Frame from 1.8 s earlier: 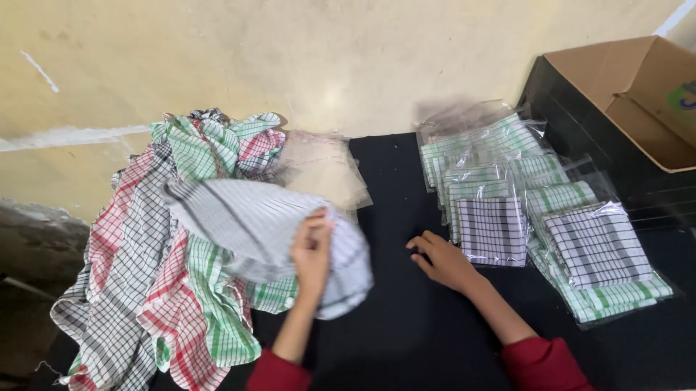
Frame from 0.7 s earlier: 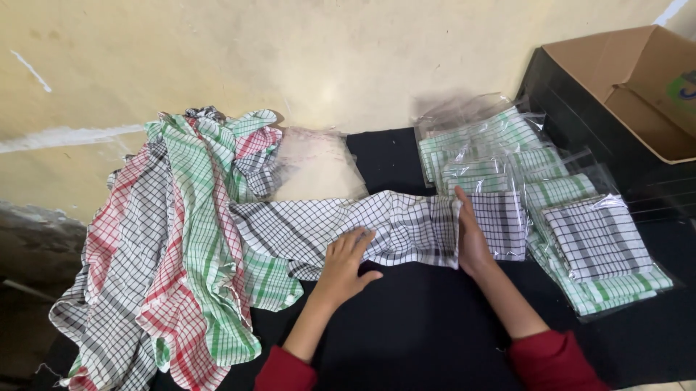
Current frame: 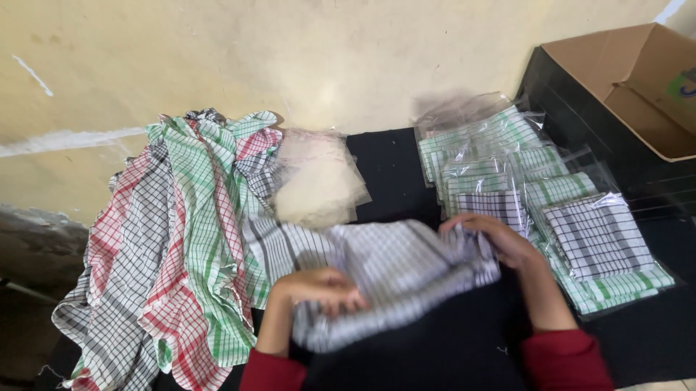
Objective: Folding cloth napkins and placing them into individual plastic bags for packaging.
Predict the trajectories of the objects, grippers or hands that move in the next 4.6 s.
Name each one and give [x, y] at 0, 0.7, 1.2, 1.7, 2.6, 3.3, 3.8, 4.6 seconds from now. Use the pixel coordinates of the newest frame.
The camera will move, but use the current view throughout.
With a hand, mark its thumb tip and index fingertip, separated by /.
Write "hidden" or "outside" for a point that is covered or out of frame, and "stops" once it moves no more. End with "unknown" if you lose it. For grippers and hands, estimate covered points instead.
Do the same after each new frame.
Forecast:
black-and-white checked cloth napkin: [375, 272] [375, 320] [370, 296] [382, 302] [373, 297] [372, 268] [376, 280] [371, 277]
left hand: [358, 295]/[359, 301] [270, 255]/[231, 252] [249, 247]/[237, 244] [254, 240]/[238, 224] [231, 221]/[231, 218] [238, 201]/[235, 204] [251, 198]/[238, 189] [275, 238]/[267, 222]
right hand: [460, 218]/[443, 221] [393, 265]/[394, 263] [429, 218]/[448, 217] [431, 231]/[421, 221] [436, 243]/[433, 236] [441, 167]/[443, 163] [413, 177]/[423, 156] [408, 201]/[405, 185]

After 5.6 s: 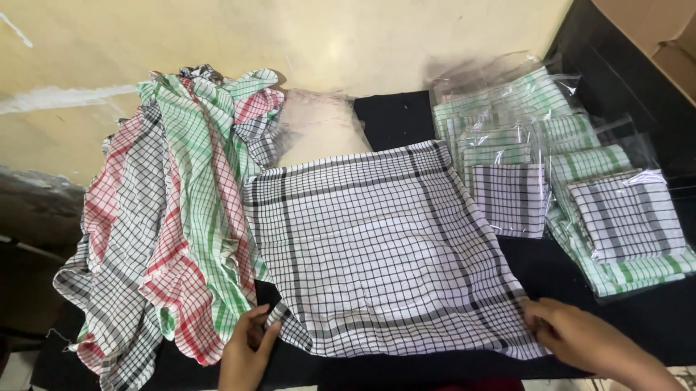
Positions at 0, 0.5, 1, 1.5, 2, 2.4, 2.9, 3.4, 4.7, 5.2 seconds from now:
black-and-white checked cloth napkin: [375, 252] [375, 260] [376, 260] [375, 257] [374, 259] [379, 259] [374, 260] [374, 265] [368, 264] [363, 264]
right hand: [538, 332]/[529, 337] [544, 337]/[543, 343] [538, 337]/[539, 330] [407, 330]/[406, 284] [493, 302]/[499, 260] [386, 304]/[382, 262] [449, 267]/[449, 230] [392, 240]/[387, 208] [416, 160]/[415, 149] [422, 151]/[418, 144]

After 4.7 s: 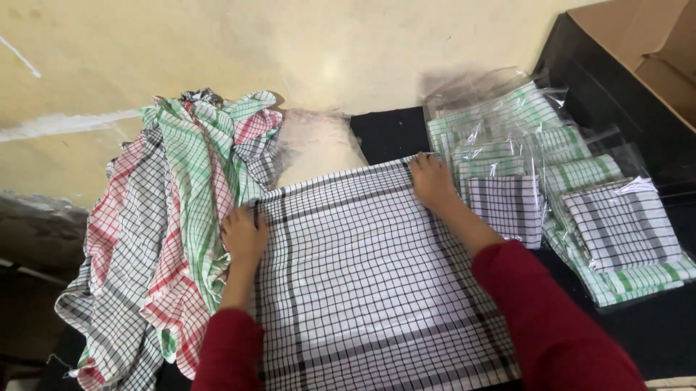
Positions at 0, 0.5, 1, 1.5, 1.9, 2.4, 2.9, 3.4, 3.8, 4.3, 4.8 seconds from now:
black-and-white checked cloth napkin: [370, 277] [364, 277] [369, 270] [362, 248] [363, 279] [365, 289] stops
left hand: [265, 216]/[246, 207] [253, 196]/[244, 194] [235, 188]/[234, 191] [221, 189]/[222, 193] [218, 319]/[228, 304] [230, 373]/[244, 357] [240, 359]/[253, 347] [319, 280]/[313, 250] [284, 289]/[260, 255] [371, 313]/[357, 270] [284, 319]/[266, 282]
right hand: [414, 173]/[412, 162] [420, 164]/[415, 158] [425, 146]/[428, 137] [439, 146]/[443, 136] [517, 280]/[504, 275] [521, 331]/[509, 323] [507, 312]/[495, 299] [409, 249]/[404, 222] [419, 245]/[423, 213] [395, 304]/[390, 260] [451, 285]/[450, 245]

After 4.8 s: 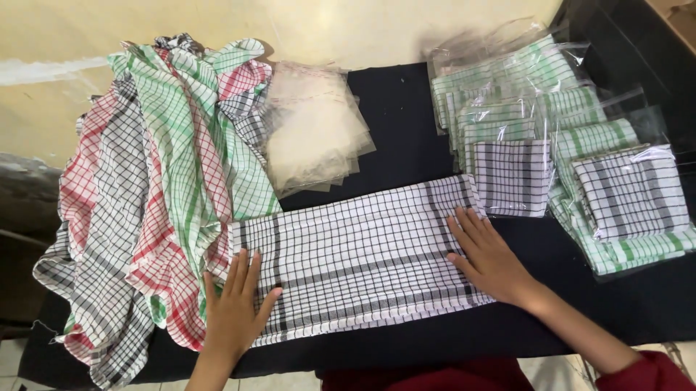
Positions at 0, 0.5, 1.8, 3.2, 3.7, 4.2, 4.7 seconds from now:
black-and-white checked cloth napkin: [364, 261] [366, 263] [368, 290] [372, 290] [376, 290] [369, 293] [369, 235]
left hand: [277, 289]/[257, 252] [252, 235]/[253, 216] [224, 345]/[233, 336] [269, 312]/[255, 278] [238, 291]/[243, 284] [229, 323]/[223, 324] [291, 327]/[298, 323]
right hand: [450, 256]/[450, 216] [443, 190]/[427, 176] [523, 302]/[505, 290] [467, 272]/[468, 231] [484, 255]/[489, 249] [486, 254]/[473, 199] [447, 112]/[445, 72]

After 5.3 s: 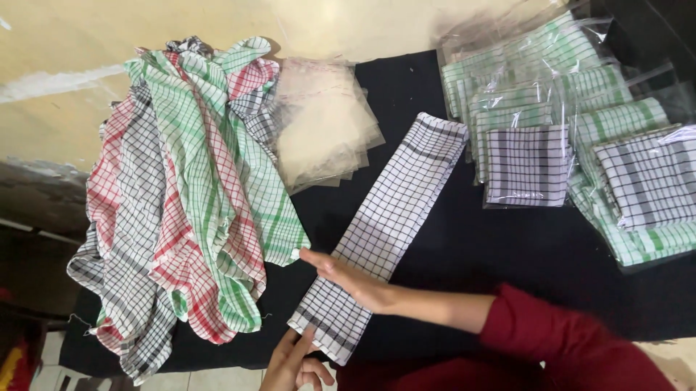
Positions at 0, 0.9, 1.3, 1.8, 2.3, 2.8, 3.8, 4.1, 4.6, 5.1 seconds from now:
black-and-white checked cloth napkin: [383, 230] [392, 214] [393, 213] [392, 212] [393, 213] [392, 221] [406, 190] stops
left hand: [313, 324]/[320, 331] [341, 279]/[358, 270] [375, 286]/[349, 250] [378, 291]/[352, 251] [356, 261]/[343, 245] [340, 270]/[359, 289] [401, 226]/[394, 195] [405, 229]/[395, 194] [403, 227]/[396, 195] [367, 200]/[362, 197]
right hand: [327, 261]/[301, 250] [378, 258]/[345, 245] [370, 263]/[363, 238] [366, 305]/[342, 275] [391, 284]/[374, 263] [389, 314]/[365, 265] [401, 214]/[390, 218] [415, 206]/[423, 198] [410, 237]/[401, 200] [414, 262]/[406, 198]

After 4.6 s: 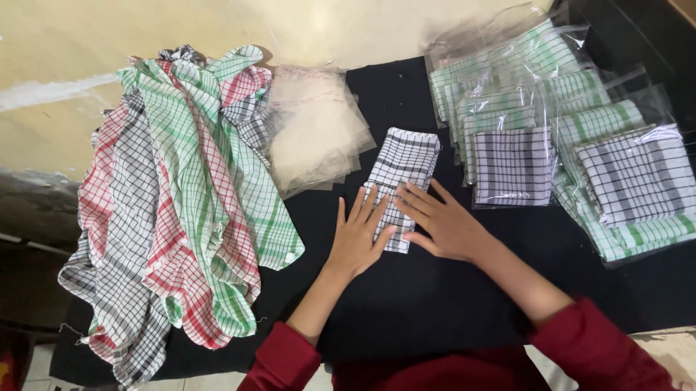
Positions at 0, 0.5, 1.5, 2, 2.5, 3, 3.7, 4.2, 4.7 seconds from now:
left hand: [395, 228]/[388, 197] [359, 203]/[355, 200] [356, 201]/[367, 199] [383, 203]/[370, 193] [387, 212]/[374, 202] [426, 203]/[412, 170] [417, 199]/[396, 173] [337, 180]/[331, 167] [347, 165]/[346, 162]
right hand: [401, 237]/[393, 202] [406, 262]/[397, 200] [419, 186]/[416, 195] [424, 185]/[425, 187] [403, 208]/[408, 174] [407, 207]/[406, 174] [410, 201]/[410, 173] [422, 190]/[421, 162] [441, 172]/[428, 163]

